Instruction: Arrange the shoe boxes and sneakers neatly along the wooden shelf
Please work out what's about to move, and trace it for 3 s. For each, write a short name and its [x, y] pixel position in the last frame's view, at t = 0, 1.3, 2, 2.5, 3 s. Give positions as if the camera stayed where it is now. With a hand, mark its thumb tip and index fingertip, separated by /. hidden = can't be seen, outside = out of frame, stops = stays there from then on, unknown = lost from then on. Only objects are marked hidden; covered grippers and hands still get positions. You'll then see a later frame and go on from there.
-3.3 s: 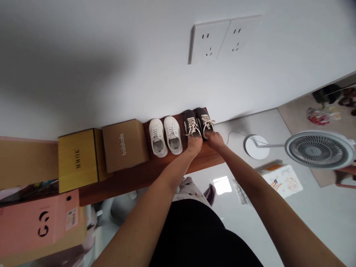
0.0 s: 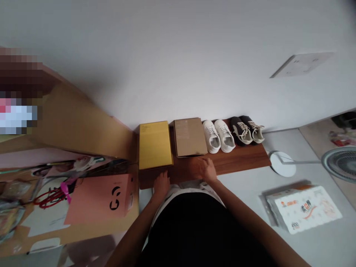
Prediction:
black sneaker: [241, 131] [241, 131] [241, 128] [244, 127] [249, 126]
left hand: [168, 179]/[168, 171] [212, 148]/[213, 147] [251, 142]/[250, 142] unknown
right hand: [202, 165]/[199, 160] [233, 139]/[230, 145] [252, 141]/[249, 141] [263, 132]/[260, 139] [266, 138]/[264, 139]

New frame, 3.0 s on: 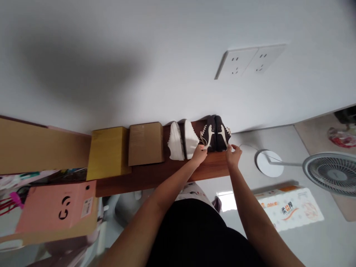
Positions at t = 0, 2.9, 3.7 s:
yellow shoe box: [108, 153] [105, 156] [84, 159]
black sneaker: [209, 133] [174, 147] [174, 147]
black sneaker: [222, 133] [184, 147] [184, 147]
left hand: [207, 151]/[206, 149] [82, 165]/[98, 164] [76, 175]/[77, 166]
right hand: [230, 146]/[231, 146] [109, 164]/[122, 160] [85, 175]/[100, 162]

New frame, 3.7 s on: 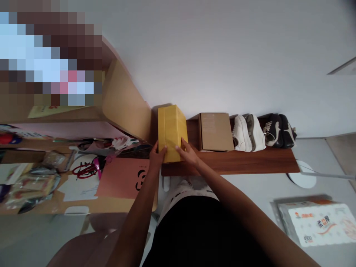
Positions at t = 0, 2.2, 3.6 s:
left hand: [166, 147]/[160, 140] [165, 144]/[165, 143] [168, 145]/[168, 143]
right hand: [176, 147]/[179, 140] [186, 148]/[187, 143] [186, 147]/[188, 142]

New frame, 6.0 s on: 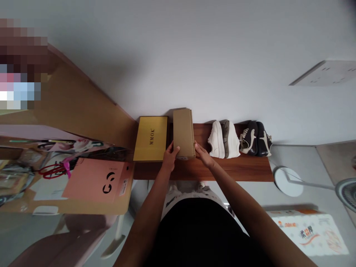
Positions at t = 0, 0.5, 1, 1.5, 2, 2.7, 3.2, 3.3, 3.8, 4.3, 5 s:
brown shoe box: [184, 133] [187, 136] [189, 136] [192, 136] [190, 137] [188, 138] stops
left hand: [180, 147]/[175, 141] [184, 150]/[178, 142] [178, 147]/[176, 144] [179, 149]/[178, 151] [179, 148]/[174, 147] [177, 148]/[173, 147] [176, 149]/[172, 147] [179, 149]/[172, 144] [217, 156]/[208, 149] [217, 156]/[214, 153] [219, 155]/[219, 152]
right hand: [194, 145]/[193, 141] [194, 148]/[190, 146] [203, 147]/[203, 141] [209, 147]/[209, 141] [203, 147]/[201, 146] [200, 146]/[198, 145] [199, 147]/[199, 145] [204, 148]/[204, 146] [235, 153]/[236, 150] [230, 153]/[230, 151] [226, 155]/[228, 153]

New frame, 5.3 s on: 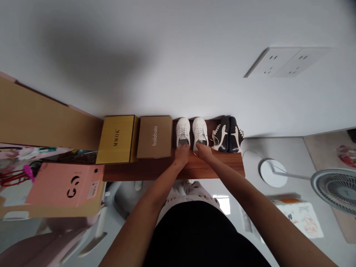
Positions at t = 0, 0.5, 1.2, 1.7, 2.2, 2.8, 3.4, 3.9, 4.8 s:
left hand: [188, 151]/[189, 150] [189, 150]/[190, 150] [198, 151]/[196, 147] [220, 152]/[217, 146] [222, 151]/[221, 147] [223, 150]/[221, 148] [223, 150]/[223, 149] [208, 151]/[209, 147] unknown
right hand: [195, 152]/[196, 149] [195, 151]/[195, 149] [203, 151]/[203, 147] [230, 149]/[233, 148] [231, 149]/[236, 149] [229, 151]/[232, 150] [228, 150]/[230, 150] [228, 154]/[229, 150] [155, 160]/[167, 157]

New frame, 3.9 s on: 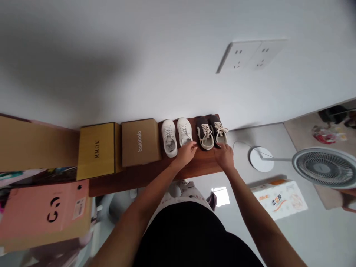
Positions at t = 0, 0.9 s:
right hand: [214, 149]/[215, 146] [141, 167]/[154, 162]

